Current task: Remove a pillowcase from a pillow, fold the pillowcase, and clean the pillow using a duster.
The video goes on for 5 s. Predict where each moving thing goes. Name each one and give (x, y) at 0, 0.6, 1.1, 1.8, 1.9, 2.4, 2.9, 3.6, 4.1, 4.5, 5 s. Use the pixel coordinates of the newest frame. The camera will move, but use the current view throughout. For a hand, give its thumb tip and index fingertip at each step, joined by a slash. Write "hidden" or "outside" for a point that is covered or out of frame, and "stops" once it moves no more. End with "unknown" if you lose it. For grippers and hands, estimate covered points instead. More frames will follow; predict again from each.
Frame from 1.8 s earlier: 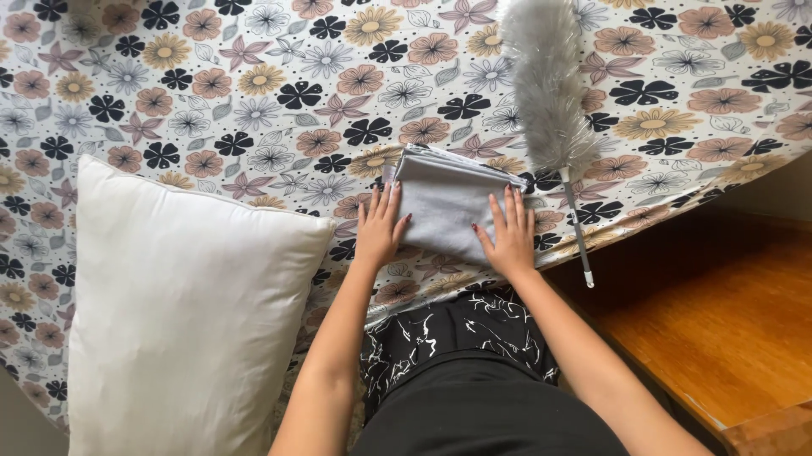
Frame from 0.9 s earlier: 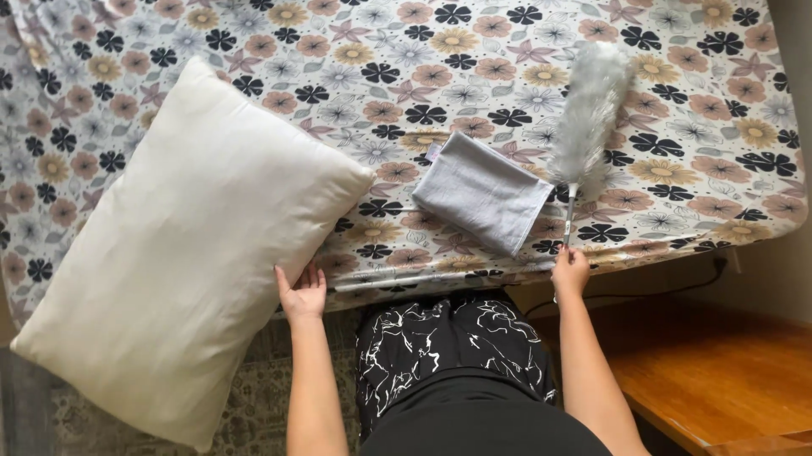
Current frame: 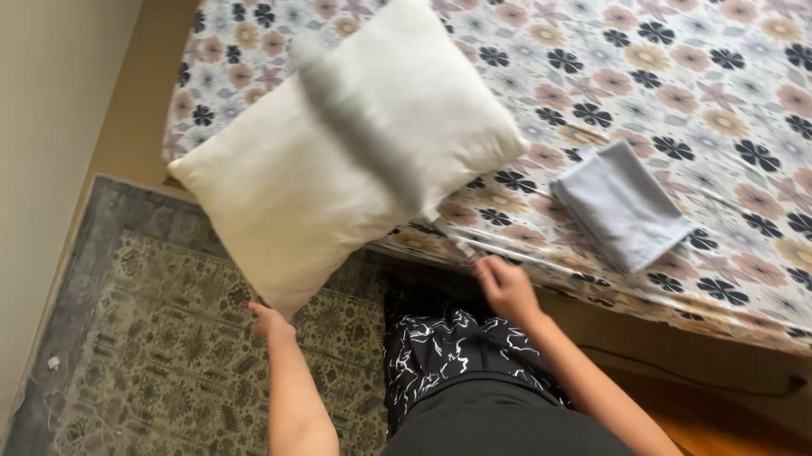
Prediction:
white pillow: (345, 155) (365, 147) (365, 143) (357, 140) (356, 139) (358, 143) (365, 140) (372, 138) (386, 147) (379, 152) (368, 158)
gray feather duster: (384, 158) (436, 186) (334, 209) (423, 101) (323, 174) (460, 80) (366, 165) (315, 212) (415, 79) (336, 267) (562, 134)
left hand: (247, 301)/(255, 333) (271, 266)/(291, 262) (287, 240)/(252, 243) (322, 230)/(269, 228) (317, 230)/(264, 234) (328, 236)/(275, 235) (330, 237)/(280, 237) (323, 241)/(273, 234) (292, 252)/(296, 260) (289, 267)/(314, 266) (269, 267)/(300, 273)
right hand: (479, 266)/(480, 273) (511, 267)/(517, 272) (434, 284)/(437, 274) (459, 226)/(459, 212) (419, 260)/(410, 238) (449, 188)/(450, 168) (459, 242)/(445, 222) (428, 255)/(404, 237) (446, 189)/(442, 193) (443, 283)/(447, 275) (518, 248)/(511, 260)

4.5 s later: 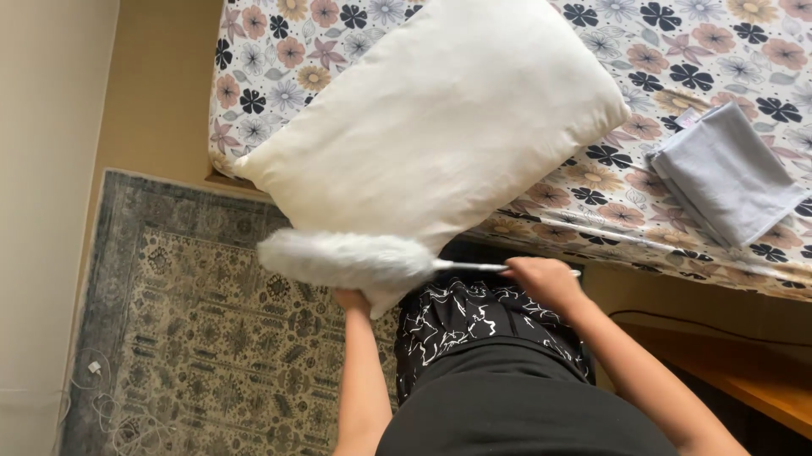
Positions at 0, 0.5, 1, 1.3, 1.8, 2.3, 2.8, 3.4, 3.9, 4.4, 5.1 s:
gray feather duster: (387, 262) (622, 115) (385, 181) (528, 67) (469, 132) (403, 222) (432, 151) (536, 97) (579, 105) (458, 193) (369, 248)
left hand: (328, 265)/(349, 262) (310, 266)/(337, 270) (324, 281)/(341, 266) (358, 279)/(370, 276) (359, 268)/(372, 268) (356, 271)/(366, 279) (346, 277)/(364, 276) (348, 280)/(368, 284) (346, 283)/(365, 288) (348, 281)/(366, 281) (372, 245)/(334, 262)
right hand: (508, 274)/(510, 266) (575, 234)/(566, 246) (519, 214)/(522, 214) (523, 183)/(515, 201) (563, 219)/(574, 225) (521, 252)/(539, 254) (530, 243)/(526, 244) (575, 232)/(571, 244) (581, 227)/(579, 251) (568, 260)/(568, 267) (499, 284)/(499, 297)

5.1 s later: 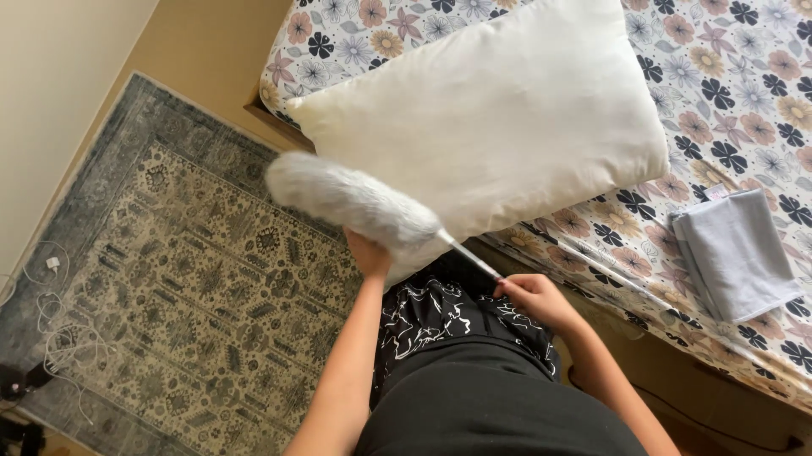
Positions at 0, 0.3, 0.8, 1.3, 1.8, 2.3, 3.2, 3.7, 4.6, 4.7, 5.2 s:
white pillow: (480, 133) (471, 132) (488, 126) (477, 128) (491, 126) (483, 110) (493, 130) (491, 130) (487, 122) (486, 126) (491, 131)
gray feather duster: (387, 215) (664, 131) (402, 156) (566, 77) (442, 182) (524, 113) (412, 236) (567, 125) (501, 110) (431, 193) (586, 101)
left hand: (388, 217)/(345, 222) (389, 216)/(353, 215) (391, 212)/(348, 217) (391, 216)/(353, 220) (363, 241)/(369, 244) (357, 197)/(369, 188) (369, 236)/(373, 236) (378, 243)/(380, 248) (371, 240)/(379, 249) (370, 237)/(372, 241) (345, 236)/(371, 235)
right hand: (500, 287)/(496, 300) (619, 232)/(603, 232) (496, 254)/(487, 254) (547, 197)/(534, 200) (543, 262)/(542, 263) (553, 256)/(550, 261) (544, 283)/(547, 281) (577, 260)/(569, 263) (562, 244)/(563, 248) (544, 262)/(553, 266) (586, 245)/(580, 251)

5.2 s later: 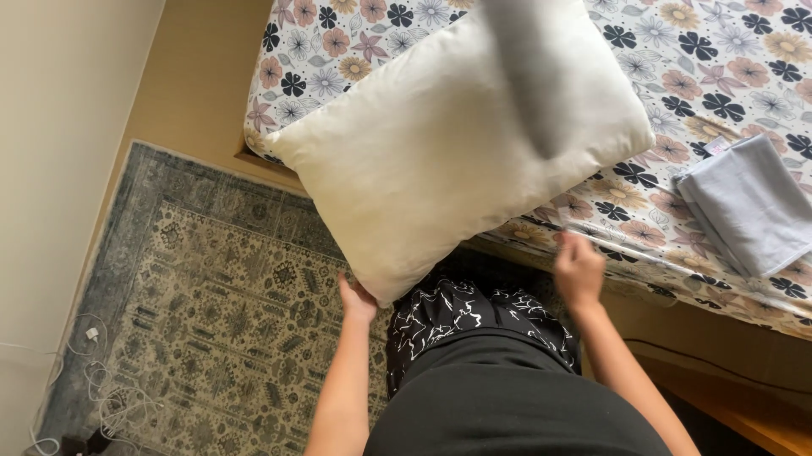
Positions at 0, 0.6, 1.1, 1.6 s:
white pillow: (457, 142) (440, 146) (453, 152) (430, 147)
gray feather duster: (533, 99) (620, 114) (646, 160) (630, 161)
left hand: (338, 271)/(364, 264) (328, 254)/(356, 244) (333, 203)/(348, 213) (324, 206)/(333, 206)
right hand: (566, 235)/(562, 242) (606, 235)/(593, 245) (605, 261)/(588, 274) (544, 204)/(529, 209)

